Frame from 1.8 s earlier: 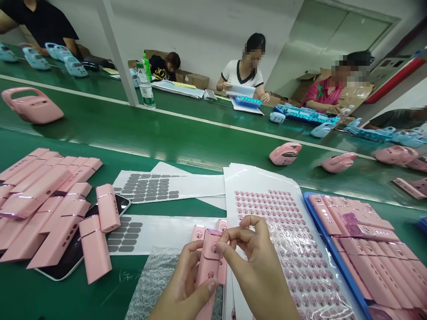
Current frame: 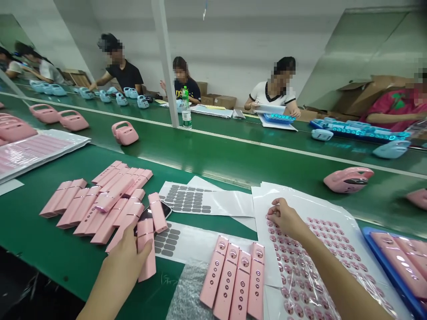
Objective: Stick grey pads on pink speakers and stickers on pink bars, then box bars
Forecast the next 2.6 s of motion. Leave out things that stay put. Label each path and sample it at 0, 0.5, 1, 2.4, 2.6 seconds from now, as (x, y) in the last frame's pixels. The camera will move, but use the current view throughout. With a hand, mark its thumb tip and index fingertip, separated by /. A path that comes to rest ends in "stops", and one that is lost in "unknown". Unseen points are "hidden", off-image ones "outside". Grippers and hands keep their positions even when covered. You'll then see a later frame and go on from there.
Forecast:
pink bar: (146, 249) (218, 281) (241, 295) (206, 257) (207, 258)
round pink sticker: (270, 216) (258, 238) (251, 272) (206, 245) (208, 245)
left hand: (147, 235)/(135, 222) (214, 253)/(230, 275) (232, 262)/(251, 290) (207, 242)/(202, 236) (198, 242)/(198, 233)
right hand: (268, 215)/(271, 207) (264, 234)/(280, 224) (259, 266)/(276, 251) (314, 216)/(316, 211) (315, 217)/(318, 212)

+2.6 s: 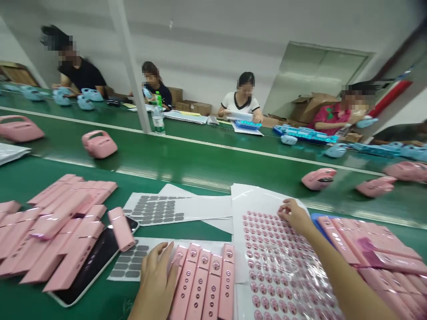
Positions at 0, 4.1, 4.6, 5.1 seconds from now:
right hand: (277, 210)/(279, 205) outside outside outside

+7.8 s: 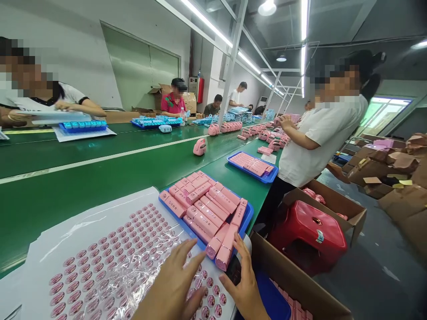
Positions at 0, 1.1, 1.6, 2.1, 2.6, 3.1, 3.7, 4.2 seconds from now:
pink bar: hidden hidden hidden hidden (121, 264) (191, 226) (195, 232) (197, 232)

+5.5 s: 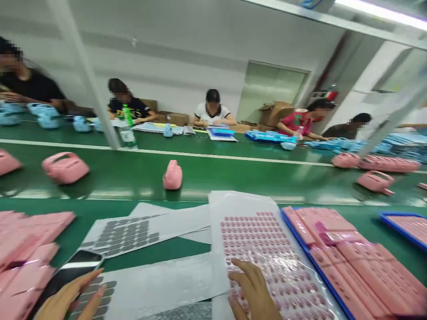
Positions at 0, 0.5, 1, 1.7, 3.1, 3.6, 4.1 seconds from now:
bunch of pink bars: hidden hidden hidden (26, 281) (159, 263) (148, 266) (164, 270)
right hand: (234, 289)/(228, 279) (177, 210)/(176, 210) (99, 255)/(88, 242) (13, 282)/(10, 278) unknown

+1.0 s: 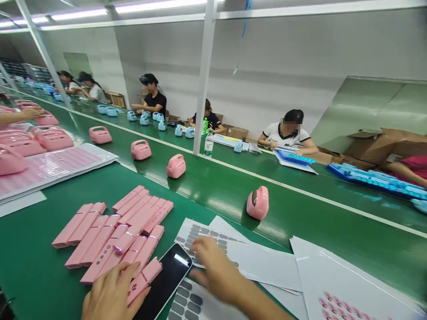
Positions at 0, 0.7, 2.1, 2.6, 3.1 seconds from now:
bunch of pink bars: hidden (149, 249) (246, 309) (224, 296) (247, 319)
left hand: (138, 279)/(137, 267) (122, 235)/(128, 226) outside/(236, 276) (219, 313)/(223, 287) (267, 243)/(266, 234)
right hand: (199, 262)/(195, 245) (149, 249)/(146, 244) unknown

